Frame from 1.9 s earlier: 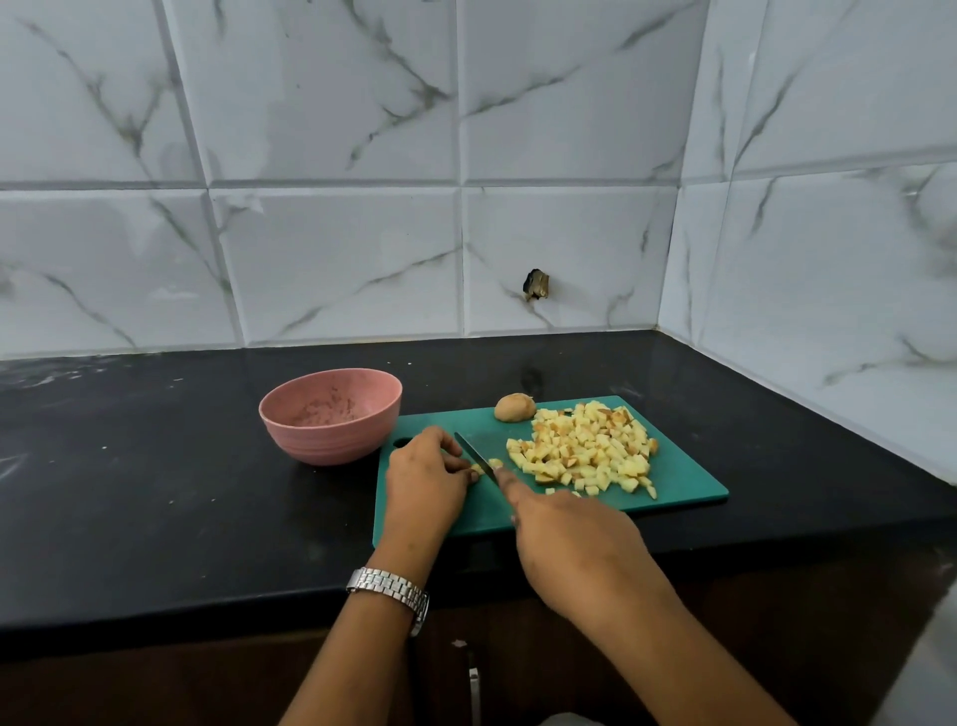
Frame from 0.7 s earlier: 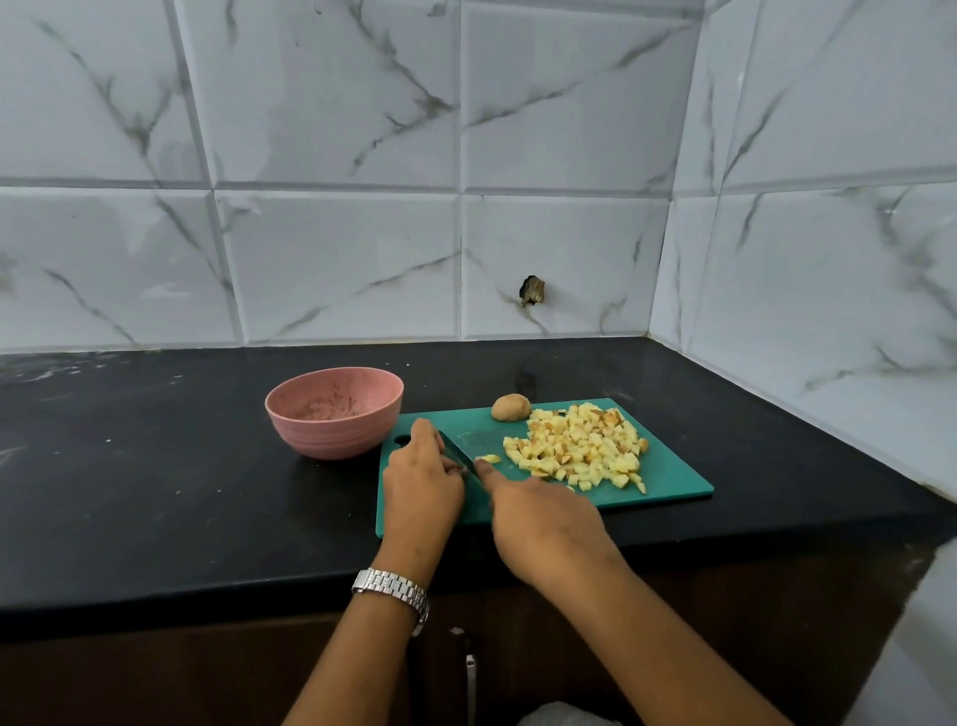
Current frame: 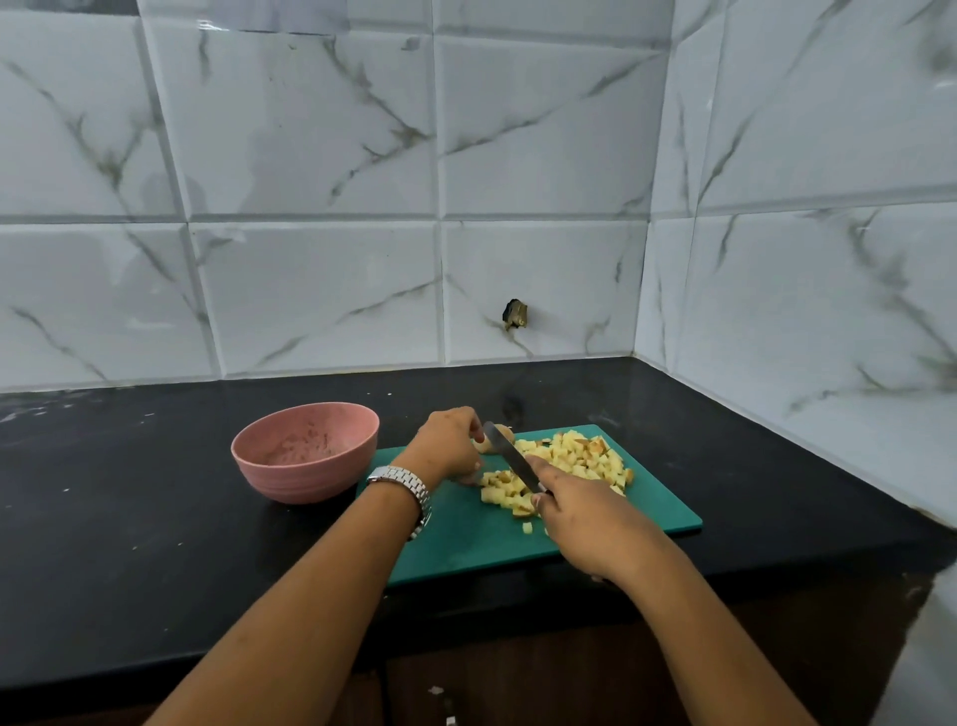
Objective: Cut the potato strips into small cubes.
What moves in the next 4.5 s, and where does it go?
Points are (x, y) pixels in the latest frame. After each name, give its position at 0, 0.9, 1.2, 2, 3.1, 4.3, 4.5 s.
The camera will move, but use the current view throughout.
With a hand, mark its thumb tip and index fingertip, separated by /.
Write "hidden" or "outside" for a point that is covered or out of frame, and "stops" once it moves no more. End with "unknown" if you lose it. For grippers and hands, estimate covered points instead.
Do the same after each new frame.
kitchen knife: (517, 464) (522, 489) (517, 478) (479, 488) (467, 485) (446, 472) (440, 475)
small brown potato: (492, 439) (454, 453) (449, 478) (453, 500) (451, 502) (461, 498) (453, 498)
left hand: (471, 472)/(477, 440) (453, 445)/(445, 439) (443, 466)/(439, 454) (462, 504)/(442, 463) (456, 502)/(446, 468) (445, 497)/(442, 464) (442, 499)/(445, 466)
right hand: (533, 483)/(521, 438) (560, 519)/(530, 468) (550, 504)/(523, 456) (503, 517)/(489, 468) (489, 515)/(475, 463) (490, 548)/(460, 464) (486, 559)/(457, 477)

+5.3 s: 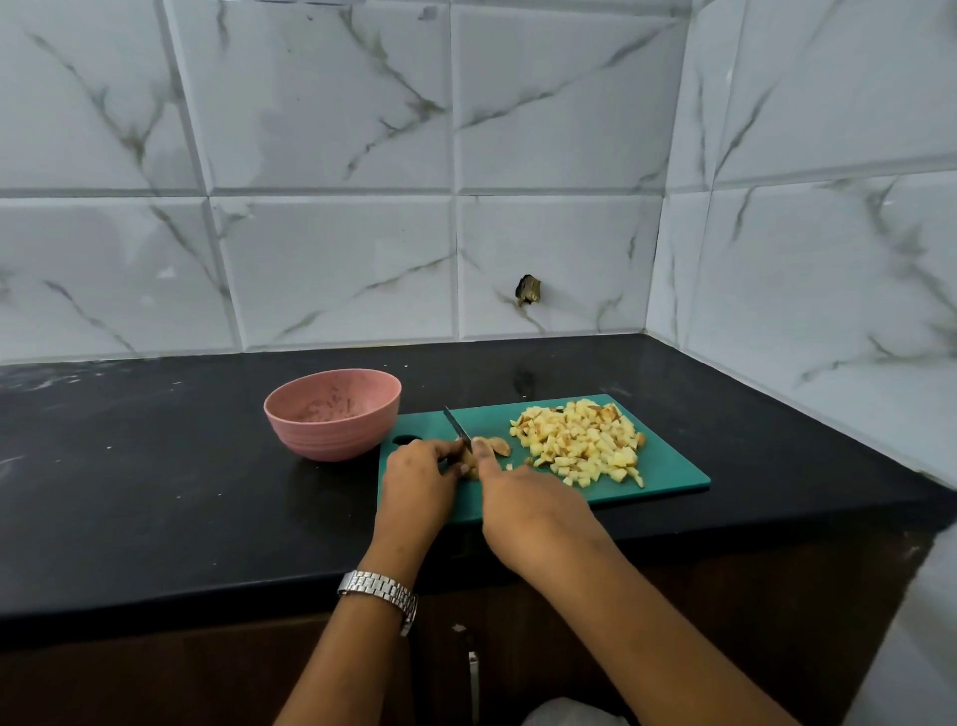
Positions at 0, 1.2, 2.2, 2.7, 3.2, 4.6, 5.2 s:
kitchen knife: (462, 433) (479, 459) (482, 458) (465, 460) (453, 452) (594, 450) (552, 486)
small brown potato: (476, 455) (477, 457) (473, 459) (475, 454) (476, 450) (463, 433) (470, 427)
left hand: (460, 453)/(460, 430) (455, 457)/(454, 437) (452, 457)/(449, 442) (441, 457)/(449, 445) (444, 461)/(456, 446) (466, 446)/(477, 416) (489, 441)/(515, 429)
right hand: (505, 508)/(474, 427) (501, 502)/(504, 486) (510, 514)/(511, 488) (497, 522)/(492, 483) (485, 511)/(485, 479) (613, 488)/(603, 485) (573, 503)/(548, 461)

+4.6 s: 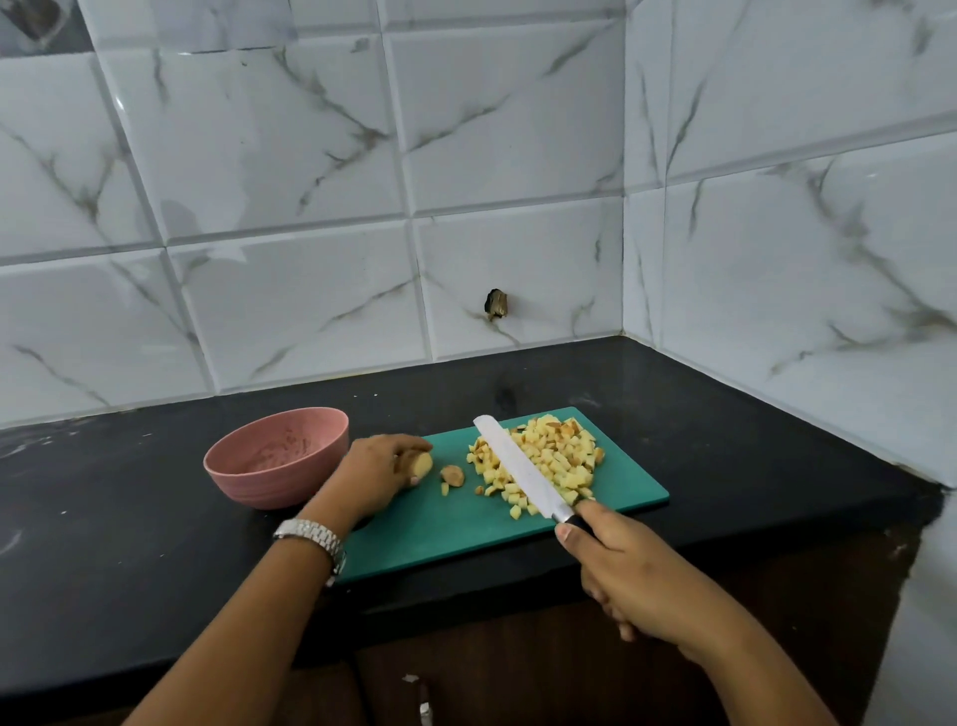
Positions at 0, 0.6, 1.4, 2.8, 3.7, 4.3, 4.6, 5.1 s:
kitchen knife: (531, 477) (483, 522) (490, 531) (495, 477) (454, 497) (433, 488) (466, 519) (487, 495)
small brown potato: (417, 464) (424, 456) hidden hidden (400, 455) stops
potato end piece with skin: (452, 475) (452, 475) (455, 473) (459, 475) (440, 500) (439, 499) (436, 498) (458, 493)
left hand: (419, 478)/(431, 445) (443, 471)/(471, 455) (452, 461)/(476, 455) (459, 463)/(466, 458) (441, 484)/(440, 474) (437, 485)/(436, 480) (423, 486)/(427, 456) (422, 476)/(454, 461)
right hand: (549, 518)/(544, 514) (501, 541)/(482, 494) (508, 545)/(493, 494) (513, 500)/(504, 466) (484, 544)/(468, 471) (477, 559)/(450, 475) (508, 565)/(481, 488) (507, 523)/(500, 463)

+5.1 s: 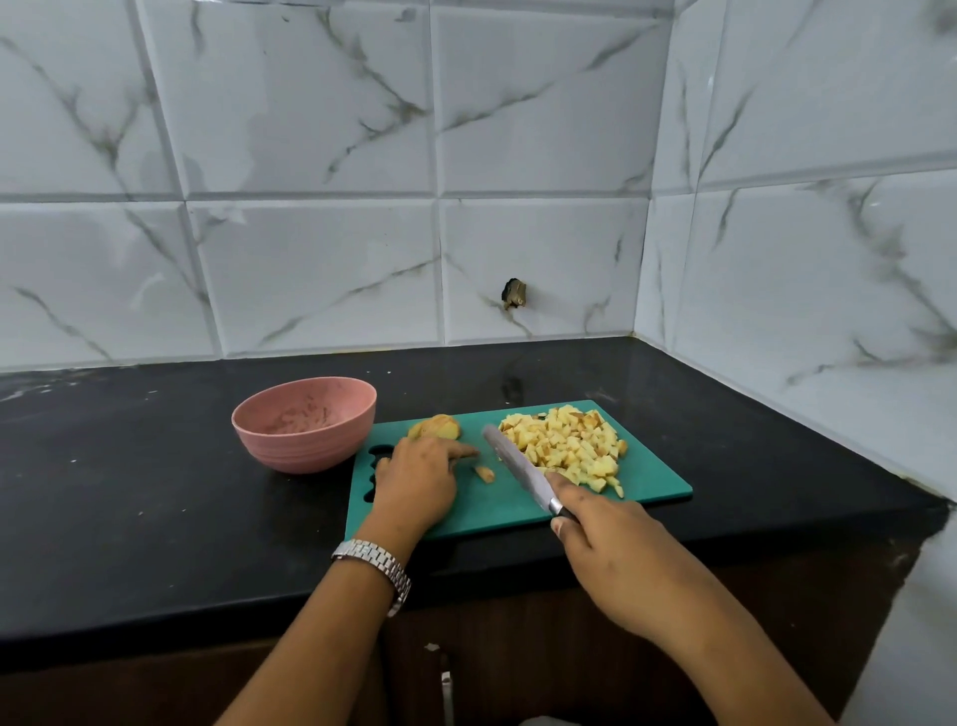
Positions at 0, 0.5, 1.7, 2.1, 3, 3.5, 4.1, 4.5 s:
kitchen knife: (528, 475) (496, 484) (479, 468) (496, 471) (508, 468) (497, 483) (508, 460) (526, 472)
potato end piece with skin: (483, 473) (487, 479) (481, 478) (455, 469) (464, 472) (470, 473) (468, 474) hidden
left hand: (450, 454)/(479, 442) (480, 464)/(475, 464) (475, 465)/(474, 459) (444, 459)/(464, 441) (456, 458)/(477, 436) (466, 458)/(465, 440) (454, 462)/(453, 443) (443, 418)/(454, 404)
right hand: (549, 502)/(539, 444) (543, 560)/(515, 470) (515, 535)/(492, 453) (532, 530)/(514, 448) (540, 508)/(519, 443) (521, 509)/(504, 453) (546, 514)/(524, 439) (546, 496)/(531, 444)

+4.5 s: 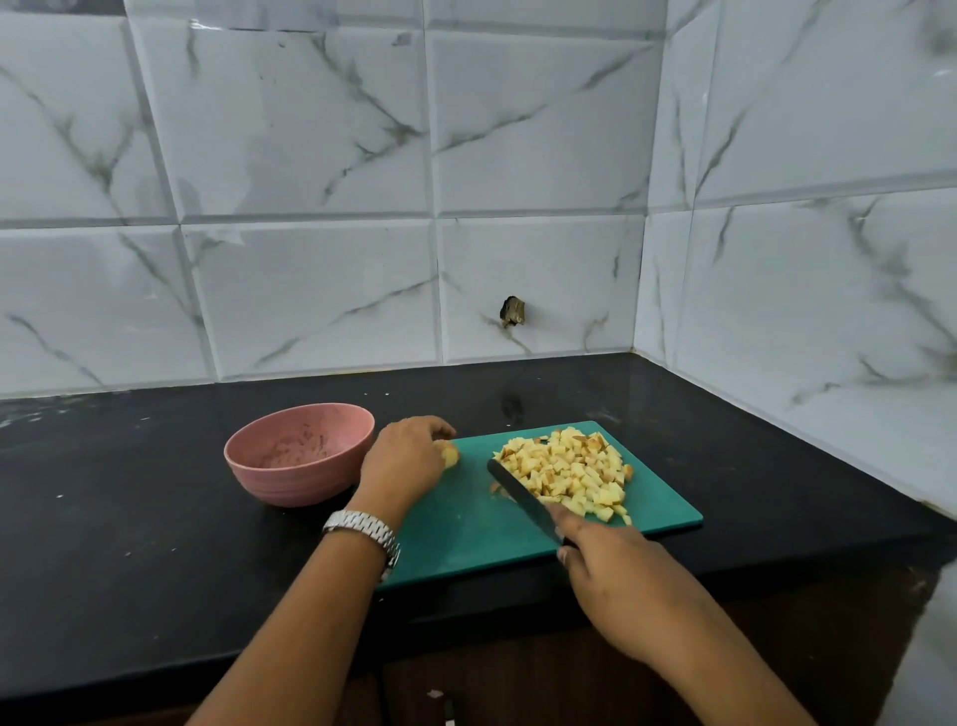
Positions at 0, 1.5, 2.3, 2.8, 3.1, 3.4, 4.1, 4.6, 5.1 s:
kitchen knife: (531, 504) (511, 504) (471, 507) (469, 517) (497, 532) (542, 500) (509, 507) (505, 512) (493, 502)
left hand: (443, 445)/(454, 430) (448, 484)/(440, 475) (464, 512)/(455, 485) (452, 498)/(447, 484) (458, 497)/(458, 463) (460, 491)/(491, 452) (495, 494)/(480, 492) (484, 495)/(477, 493) (477, 499)/(479, 493)
right hand: (553, 531)/(535, 474) (536, 526)/(519, 471) (519, 600)/(488, 497) (525, 611)/(484, 504) (532, 573)/(504, 499) (565, 526)/(551, 464) (562, 573)/(526, 492) (554, 589)/(523, 499) (543, 582)/(511, 493)

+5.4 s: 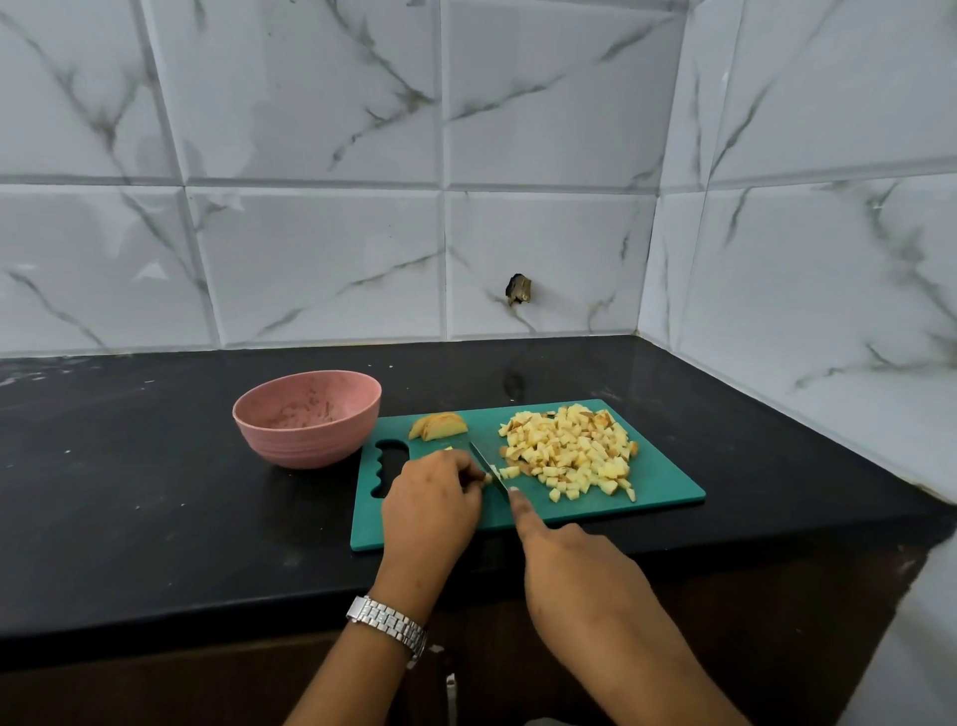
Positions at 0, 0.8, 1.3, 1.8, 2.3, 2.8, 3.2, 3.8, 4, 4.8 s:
kitchen knife: (495, 476) (491, 483) (490, 473) (516, 456) (528, 482) (501, 480) (476, 465) (473, 465) (486, 468) (456, 465)
potato slice: hidden hidden hidden hidden (450, 458) (470, 479) (470, 477) (461, 481) (468, 484) (458, 483)
left hand: (478, 467)/(483, 462) (471, 473)/(467, 450) (472, 471)/(463, 452) (475, 465)/(465, 440) (470, 456)/(450, 438) (462, 468)/(467, 452) (468, 465)/(469, 454) (458, 468)/(472, 460) (436, 472)/(471, 470) (460, 468)/(459, 460)
right hand: (545, 564)/(511, 470) (522, 545)/(502, 462) (525, 546)/(504, 465) (537, 490)/(524, 431) (543, 496)/(528, 464) (519, 508)/(506, 450) (520, 545)/(491, 459) (519, 530)/(490, 452) (525, 520)/(496, 445) (504, 544)/(470, 458)

